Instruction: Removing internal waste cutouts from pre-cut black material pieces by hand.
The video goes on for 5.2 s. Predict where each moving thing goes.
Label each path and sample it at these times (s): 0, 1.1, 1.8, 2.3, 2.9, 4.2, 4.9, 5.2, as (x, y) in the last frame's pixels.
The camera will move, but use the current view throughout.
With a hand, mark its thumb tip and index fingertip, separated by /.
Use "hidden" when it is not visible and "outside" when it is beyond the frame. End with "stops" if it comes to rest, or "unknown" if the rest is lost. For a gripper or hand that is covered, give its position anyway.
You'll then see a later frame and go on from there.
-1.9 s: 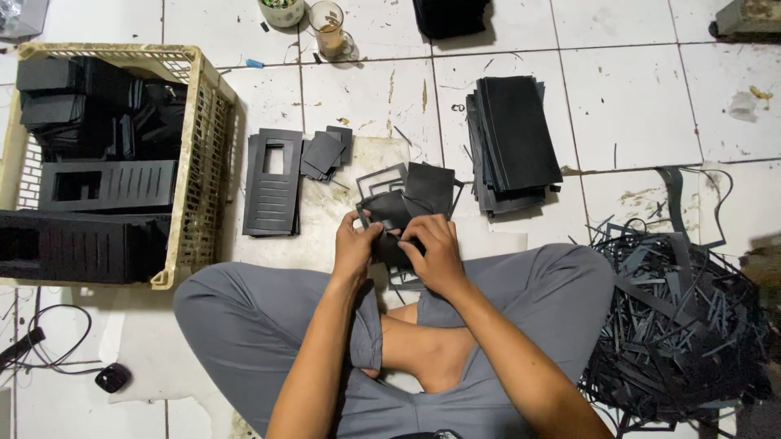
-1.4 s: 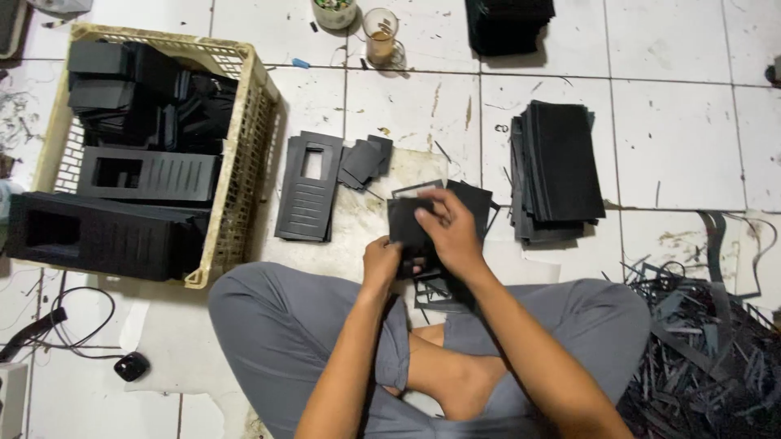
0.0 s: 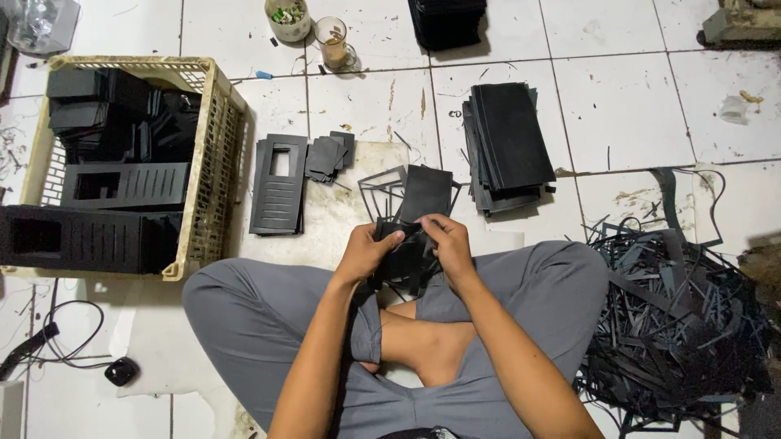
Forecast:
black slotted panel with window: (404, 250) (423, 242) (394, 223) (335, 214) (366, 205) (432, 245) (402, 239) (400, 238)
left hand: (403, 238)/(398, 245) (363, 207)/(364, 222) (375, 211)/(385, 214) (308, 203)/(314, 199) (340, 205)/(349, 193) (428, 248)/(432, 247) (401, 226)/(392, 212) (393, 218)/(381, 209)
right hand: (425, 220)/(417, 224) (451, 207)/(445, 211) (439, 205)/(396, 207) (401, 236)/(406, 268) (426, 221)/(424, 213) (440, 191)/(432, 199) (411, 231)/(408, 228) (406, 229)/(406, 224)

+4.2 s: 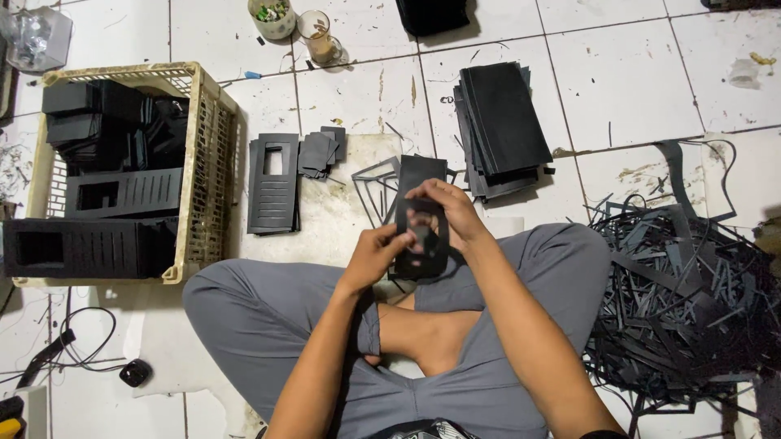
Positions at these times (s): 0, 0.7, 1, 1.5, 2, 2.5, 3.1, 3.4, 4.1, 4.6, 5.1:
black slotted panel with window: (422, 237) (394, 232) (391, 231) (397, 229) (397, 230) (400, 233) (393, 228) (391, 229) (395, 225) stops
left hand: (417, 239)/(422, 238) (392, 219)/(382, 206) (382, 212)/(370, 204) (389, 219)/(385, 219) (386, 218)/(385, 216) (387, 219)/(387, 221) (392, 218)/(391, 216) (381, 205)/(380, 212) (391, 218)/(389, 223) (386, 208)/(389, 211) (385, 210)/(383, 212)
right hand: (427, 181)/(420, 190) (402, 224)/(400, 222) (397, 222)/(397, 217) (396, 225)/(397, 219) (395, 224)/(396, 221) (394, 226)/(398, 228) (406, 219)/(401, 217) (394, 225)/(395, 220) (396, 225)/(399, 228) (403, 218)/(400, 216) (400, 218)/(400, 217)

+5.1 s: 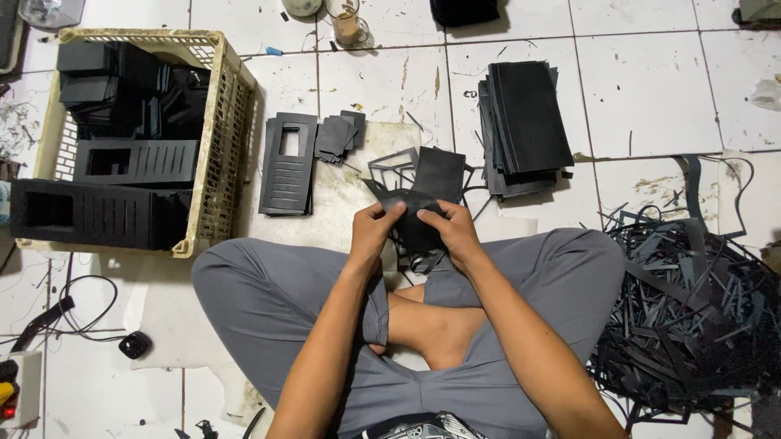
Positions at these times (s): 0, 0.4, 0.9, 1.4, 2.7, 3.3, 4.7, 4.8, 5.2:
black slotted panel with window: (411, 217) (412, 215) (410, 213) (408, 213) (405, 213) (411, 219) (403, 207) stops
left hand: (403, 205)/(399, 207) (408, 211)/(404, 212) (396, 195)/(397, 202) (416, 213)/(411, 208) (411, 211)/(410, 213) (377, 199)/(386, 224) (405, 221)/(386, 175) (412, 223)/(390, 175) (407, 216)/(391, 175)
right hand: (418, 214)/(418, 213) (421, 217)/(422, 216) (414, 215)/(417, 216) (430, 214)/(431, 206) (423, 219)/(420, 220) (429, 206)/(420, 192) (412, 224)/(412, 223) (417, 219)/(416, 215) (406, 233)/(406, 233)

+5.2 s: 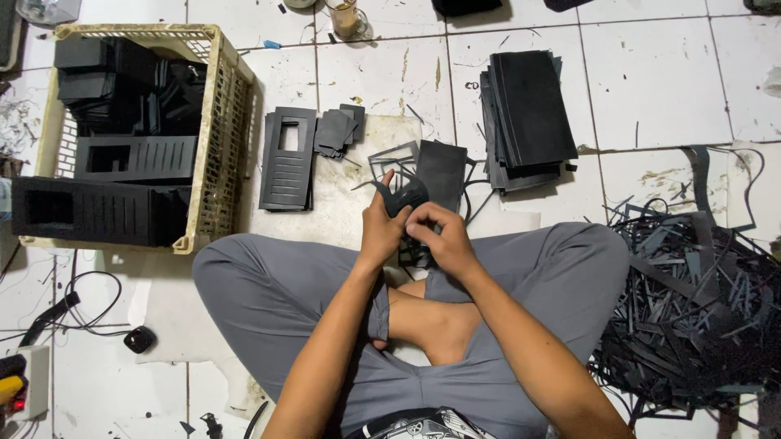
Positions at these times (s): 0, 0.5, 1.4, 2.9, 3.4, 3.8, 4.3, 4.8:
black slotted panel with window: (404, 198) (406, 208) (401, 212) (398, 202) (389, 204) (397, 201) (391, 203) (390, 200)
left hand: (410, 211)/(393, 170) (395, 200)/(386, 175) (395, 200)/(392, 183) (405, 205)/(402, 198) (383, 189)/(377, 198) (403, 210)/(394, 197) (394, 206)/(385, 197) (404, 205)/(390, 191)
right hand: (408, 229)/(408, 229) (434, 211)/(433, 200) (411, 232)/(409, 229) (419, 212)/(420, 208) (399, 269)/(405, 268) (425, 211)/(426, 196) (406, 244)/(402, 240) (425, 216)/(423, 204)

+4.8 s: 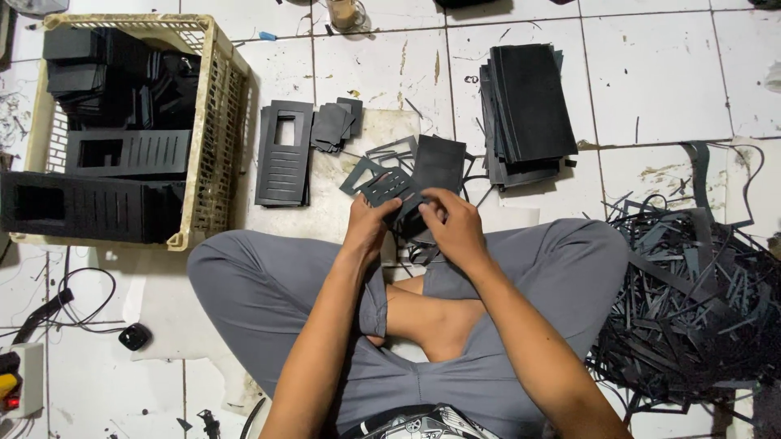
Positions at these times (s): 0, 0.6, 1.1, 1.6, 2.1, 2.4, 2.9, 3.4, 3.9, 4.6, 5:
black slotted panel with window: (389, 193) (396, 184) (402, 187) (400, 186) (396, 187) (389, 186) (424, 210) (418, 218) (385, 233) (301, 152) (305, 158)
left hand: (403, 198)/(389, 183) (407, 215)/(397, 185) (409, 210)/(397, 176) (398, 194)/(391, 177) (393, 196)/(387, 179) (384, 188)/(374, 174) (398, 203)/(403, 202) (394, 199)/(404, 193) (357, 209)/(358, 213) (274, 161)/(268, 149) (272, 169)/(267, 166)
right hand: (424, 210)/(422, 197) (423, 204)/(427, 184) (426, 204)/(432, 178) (425, 202)/(428, 176) (420, 200)/(422, 200) (405, 257)/(409, 254) (437, 191)/(435, 181) (394, 243)/(385, 228) (394, 234)/(392, 224) (311, 178)/(316, 161) (312, 191)/(326, 179)

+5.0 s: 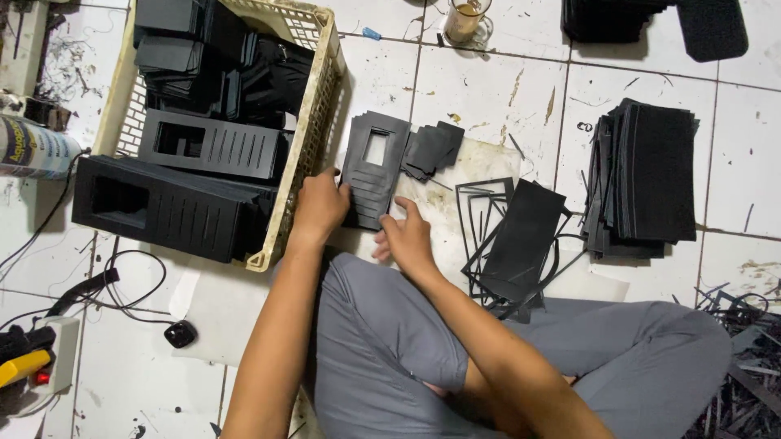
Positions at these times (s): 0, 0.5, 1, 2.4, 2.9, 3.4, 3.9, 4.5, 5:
black pre-cut rectangular sheet: (522, 240) (522, 240) (514, 250) (504, 256) (492, 255) (528, 272) (512, 283) (525, 311) (568, 268)
left hand: (343, 185)/(335, 178) (398, 210)/(397, 201) (473, 255)/(473, 241) (468, 235)/(467, 226) (468, 228)/(465, 217) (494, 251)/(490, 261) (485, 237)/(475, 259) (442, 203)/(452, 216) (510, 279)/(527, 269)
right hand: (385, 218)/(397, 204) (533, 263)/(529, 255) (519, 244)/(529, 238) (513, 260)/(549, 235) (490, 264)/(497, 245) (545, 251)/(526, 242) (514, 257)/(506, 245) (522, 280)/(512, 277) (574, 240)/(565, 233)

